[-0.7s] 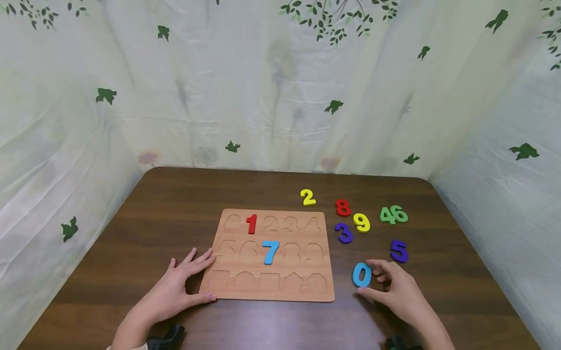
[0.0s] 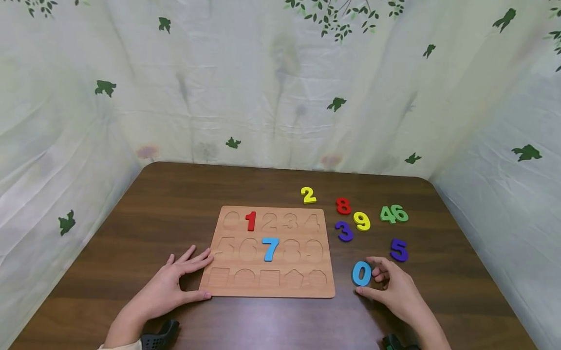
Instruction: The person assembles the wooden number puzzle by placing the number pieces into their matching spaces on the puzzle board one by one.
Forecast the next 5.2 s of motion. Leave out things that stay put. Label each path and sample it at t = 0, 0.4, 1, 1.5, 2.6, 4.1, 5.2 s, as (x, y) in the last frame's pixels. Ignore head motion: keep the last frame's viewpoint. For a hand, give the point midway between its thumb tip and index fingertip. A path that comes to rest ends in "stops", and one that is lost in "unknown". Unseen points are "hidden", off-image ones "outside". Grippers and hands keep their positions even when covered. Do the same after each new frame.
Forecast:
light blue number 0 piece: (361, 273) (361, 273) (359, 269) (344, 251) (280, 219) (231, 220) (230, 222)
right hand: (352, 274) (352, 274) (349, 271) (334, 254) (271, 221) (222, 220) (221, 222)

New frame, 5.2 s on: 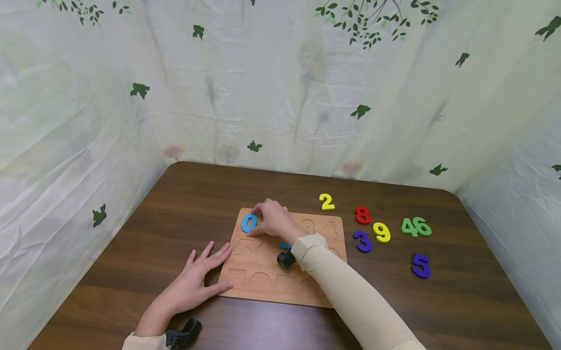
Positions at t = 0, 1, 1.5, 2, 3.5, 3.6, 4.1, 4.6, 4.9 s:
right hand: (241, 223) (241, 223) (249, 217) (276, 199) (316, 201) stops

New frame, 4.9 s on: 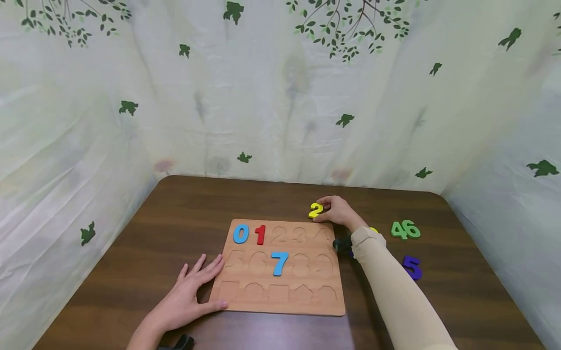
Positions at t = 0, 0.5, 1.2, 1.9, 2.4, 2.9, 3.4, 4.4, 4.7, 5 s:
yellow number 2 piece: (316, 210) (315, 212) (306, 214) (294, 225) (285, 232) (280, 235) stops
right hand: (306, 210) (306, 211) (297, 214) (285, 226) (275, 234) (270, 235) (268, 236) (269, 235) (271, 234) (282, 221)

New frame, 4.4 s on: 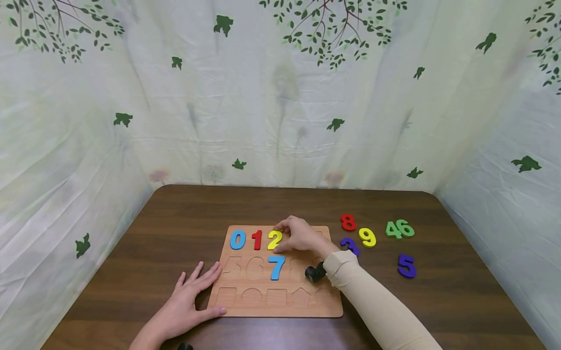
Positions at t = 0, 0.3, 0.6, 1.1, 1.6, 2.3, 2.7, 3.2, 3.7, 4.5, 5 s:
purple number 3 piece: (350, 246) (350, 246) (350, 246) (350, 246) (350, 246) (350, 246) (350, 246) (350, 248) (348, 247) (337, 236) (327, 233)
right hand: (265, 240) (267, 239) (277, 225) (302, 218) (322, 230) (340, 247) (341, 249) (340, 249) (338, 249) (327, 237) (316, 236)

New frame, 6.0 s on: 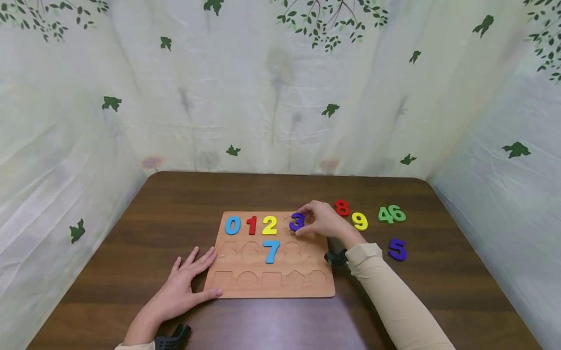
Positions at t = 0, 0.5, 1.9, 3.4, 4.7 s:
right hand: (289, 223) (284, 225) (280, 225) (280, 224) (347, 208)

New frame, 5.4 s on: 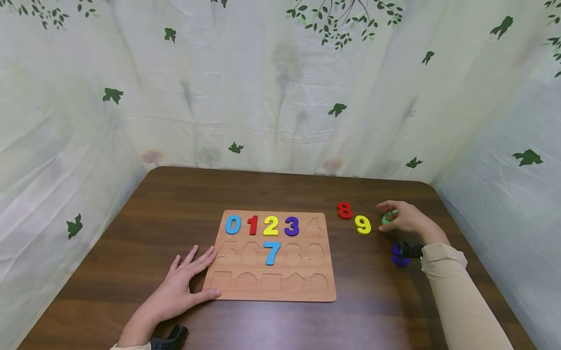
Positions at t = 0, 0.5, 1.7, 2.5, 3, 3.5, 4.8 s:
green number 4 piece: (387, 218) (381, 220) (378, 220) (378, 221) (377, 220) (376, 217) (357, 217)
right hand: (368, 217) (364, 217) (371, 220) (369, 221) (369, 221) (368, 219) (348, 217)

